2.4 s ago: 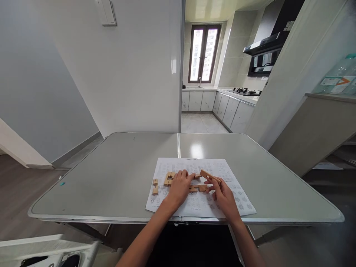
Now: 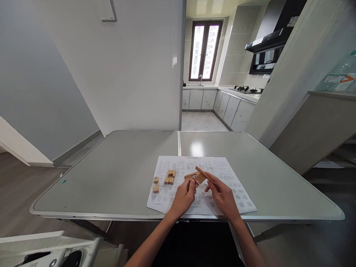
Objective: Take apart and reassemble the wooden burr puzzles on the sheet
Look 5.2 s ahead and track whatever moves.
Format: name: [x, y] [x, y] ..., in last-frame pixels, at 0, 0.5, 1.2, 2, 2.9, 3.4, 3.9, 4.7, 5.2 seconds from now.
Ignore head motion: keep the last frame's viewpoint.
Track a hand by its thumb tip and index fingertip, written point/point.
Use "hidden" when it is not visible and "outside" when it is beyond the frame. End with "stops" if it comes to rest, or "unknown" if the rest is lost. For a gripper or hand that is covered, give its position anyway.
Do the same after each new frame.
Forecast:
dark wooden slotted puzzle slat: [204, 174] [203, 175] [202, 175] [200, 176] [197, 178] [199, 180] [199, 180] [188, 174] [188, 175]
dark wooden notched puzzle slat: [192, 177] [192, 177] [192, 177] [192, 177] [192, 177] [192, 177] [192, 177] [194, 181] [195, 184]
dark wooden flat puzzle slat: [199, 179] [198, 181] [198, 181] [198, 181] [196, 182] [198, 187] [197, 187] [187, 178] [188, 178]
left hand: [196, 179]/[198, 187] [196, 180]/[197, 188] [196, 181]/[200, 188] [196, 181]/[198, 188] [197, 180]/[199, 187] [201, 184]/[200, 194] [201, 185]/[201, 194] [188, 178]/[190, 186] [189, 178]/[190, 186]
right hand: [210, 182]/[206, 172] [208, 184]/[204, 173] [209, 185]/[204, 174] [208, 186]/[202, 174] [204, 188]/[198, 177] [205, 186]/[200, 176] [205, 186]/[198, 177] [198, 191]/[194, 177] [200, 189]/[196, 179]

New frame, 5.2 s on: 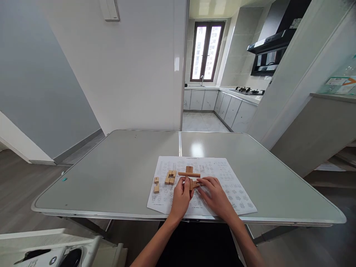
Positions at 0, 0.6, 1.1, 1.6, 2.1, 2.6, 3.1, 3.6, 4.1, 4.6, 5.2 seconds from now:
dark wooden slotted puzzle slat: [189, 175] [190, 175] [190, 175] [191, 176] [196, 180] [197, 181] [196, 181] [200, 183] [205, 180] stops
dark wooden notched puzzle slat: [196, 184] [199, 186] [210, 183] [210, 179] [211, 184] [209, 189] [206, 187] [201, 185] [203, 180] [205, 185] [202, 181]
dark wooden flat puzzle slat: [189, 178] [190, 178] [190, 179] [191, 179] [198, 181] [201, 184] [199, 185] [201, 187] stops
left hand: [190, 178]/[190, 187] [190, 178]/[192, 187] [191, 178]/[192, 187] [192, 179]/[192, 188] [199, 184]/[199, 192] [200, 185]/[197, 194] [197, 184]/[195, 192] [200, 187]/[202, 194] [201, 186]/[203, 198] [203, 190]/[198, 200] [202, 188]/[203, 200]
right hand: [201, 189]/[197, 179] [201, 188]/[199, 188] [207, 184]/[209, 185] [212, 182]/[206, 180] [211, 187]/[205, 183] [210, 192]/[202, 189] [210, 191]/[203, 182] [207, 187]/[203, 188] [209, 185]/[206, 184] [210, 188]/[207, 188] [208, 186]/[204, 184]

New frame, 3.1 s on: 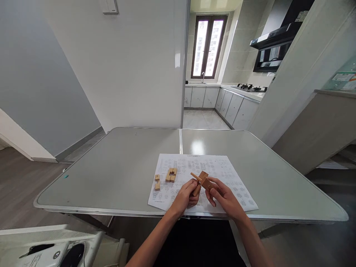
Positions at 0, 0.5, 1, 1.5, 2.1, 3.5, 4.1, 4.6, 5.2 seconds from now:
dark wooden slotted puzzle slat: [197, 178] [201, 181] [206, 178] [206, 181] [205, 179] [206, 179] [207, 180] [208, 175] [224, 167]
dark wooden notched puzzle slat: [207, 185] [202, 182] [204, 177] [207, 182] [203, 178] [206, 177] [206, 178] [207, 174] [223, 167]
dark wooden flat puzzle slat: [200, 182] [202, 185] [205, 182] [206, 185] [205, 184] [206, 183] [206, 183] [208, 176] [224, 167]
left hand: [198, 181]/[196, 189] [201, 184]/[203, 192] [202, 183]/[204, 195] [204, 188]/[199, 198] [203, 186]/[204, 198] [203, 188]/[202, 196] [202, 187]/[202, 197] [201, 182]/[203, 194] [204, 186]/[203, 196]
right hand: [211, 188]/[204, 179] [208, 185]/[204, 185] [211, 182]/[207, 182] [211, 185]/[208, 185] [209, 183]/[204, 181] [212, 185]/[211, 191] [210, 186]/[209, 193] [212, 180]/[209, 188] [224, 169]/[224, 169]

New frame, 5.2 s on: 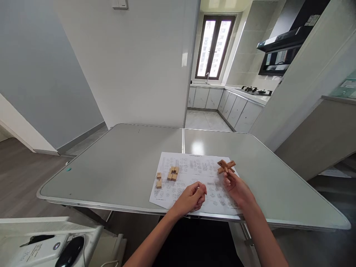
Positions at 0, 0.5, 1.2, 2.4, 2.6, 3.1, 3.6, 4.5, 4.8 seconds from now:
light wooden notched puzzle block: [159, 180] [159, 180] [159, 180] hidden hidden hidden hidden [187, 178] [186, 176]
light wooden notched puzzle block: [171, 174] [171, 174] hidden [176, 172] [177, 172] [188, 175] [201, 180] [199, 182] [199, 182]
light wooden notched puzzle block: [175, 174] [175, 174] hidden [178, 172] [179, 172] [191, 176] [204, 181] [204, 184] [205, 184]
left hand: [207, 185]/[205, 195] [209, 187]/[205, 196] [185, 175]/[181, 165] [172, 181]/[172, 167] [180, 180]/[174, 163] [195, 181]/[194, 168] [206, 193]/[205, 172] [187, 181]/[190, 172] [188, 180]/[189, 172]
right hand: [227, 170]/[226, 170] [227, 175]/[225, 174] [214, 185]/[211, 187] [215, 184]/[211, 187] [215, 184]/[211, 187] [215, 184]/[211, 186] [214, 185]/[210, 186] [202, 191]/[204, 176] [203, 192]/[206, 174]

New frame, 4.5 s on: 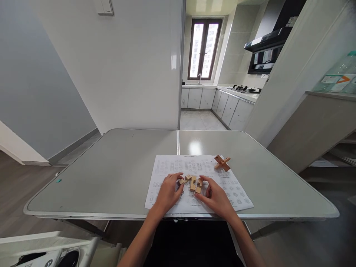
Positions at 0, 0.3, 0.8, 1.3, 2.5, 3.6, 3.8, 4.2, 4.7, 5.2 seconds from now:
light wooden notched puzzle block: [199, 185] [200, 186] [203, 189] [204, 182] [194, 183] [196, 183] [191, 181] [186, 184] stops
left hand: [182, 184]/[185, 174] [183, 183]/[184, 174] [185, 183]/[186, 174] [189, 187]/[188, 176] [190, 188]/[190, 187] [186, 181]/[188, 173] [187, 182]/[187, 172] [193, 191]/[190, 173] [195, 195]/[192, 179] [193, 192]/[193, 180]
right hand: [197, 194]/[200, 178] [198, 194]/[201, 176] [196, 195]/[203, 185] [208, 183]/[206, 191] [193, 190]/[191, 184] [205, 182]/[205, 177] [199, 184]/[197, 179] [193, 186]/[195, 182] [195, 183]/[195, 183] [196, 182]/[196, 185]

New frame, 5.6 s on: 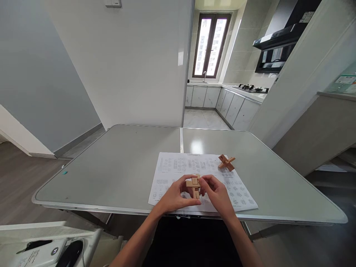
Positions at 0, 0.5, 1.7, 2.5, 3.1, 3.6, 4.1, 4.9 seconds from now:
light wooden notched puzzle block: [192, 182] [182, 173] [184, 175] [188, 177] [192, 182] [195, 186] [195, 186] [211, 181]
light wooden notched puzzle block: [196, 193] [196, 193] [205, 181] [199, 191] [199, 192] [196, 192] [195, 192] [209, 183]
light wooden notched puzzle block: [192, 184] [183, 173] [185, 174] [188, 176] [193, 182] [197, 187] [195, 186] [211, 181]
left hand: [202, 204]/[200, 178] [191, 180]/[185, 170] [192, 183]/[187, 171] [196, 190]/[191, 170] [199, 198]/[196, 175] [203, 205]/[200, 179] [202, 203]/[199, 179] [197, 196]/[192, 171]
right hand: [201, 178]/[200, 182] [201, 183]/[202, 179] [214, 174]/[204, 179] [200, 181]/[194, 177] [203, 189]/[200, 192] [197, 186]/[196, 196] [201, 187]/[197, 187] [216, 178]/[217, 190]

